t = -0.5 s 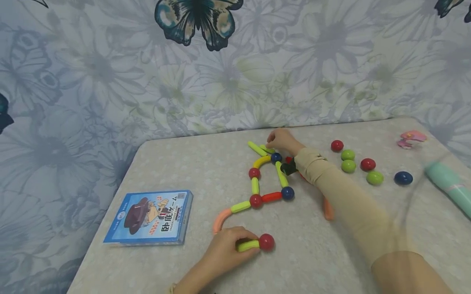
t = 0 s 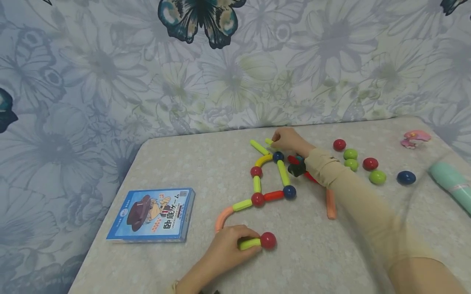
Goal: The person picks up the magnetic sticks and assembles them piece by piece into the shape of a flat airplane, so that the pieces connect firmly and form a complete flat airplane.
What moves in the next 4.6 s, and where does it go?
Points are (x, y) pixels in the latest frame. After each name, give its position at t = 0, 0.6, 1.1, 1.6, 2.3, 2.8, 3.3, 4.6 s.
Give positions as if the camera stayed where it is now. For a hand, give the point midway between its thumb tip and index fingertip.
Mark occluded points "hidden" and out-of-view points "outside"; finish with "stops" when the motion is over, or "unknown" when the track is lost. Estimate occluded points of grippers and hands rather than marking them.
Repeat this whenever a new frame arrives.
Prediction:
short lime stick: (272, 143) (288, 248) (279, 261) (278, 260) (277, 263) (276, 263) (277, 262) (278, 255)
red ball: (370, 163) (370, 163) (370, 163) (370, 163) (370, 163) (370, 163) (375, 155) (288, 280)
left hand: (255, 244) (257, 242) (257, 240) (261, 236) (266, 239) (266, 238) (266, 238) (264, 233)
right hand: (267, 144) (279, 239) (271, 257) (269, 256) unknown

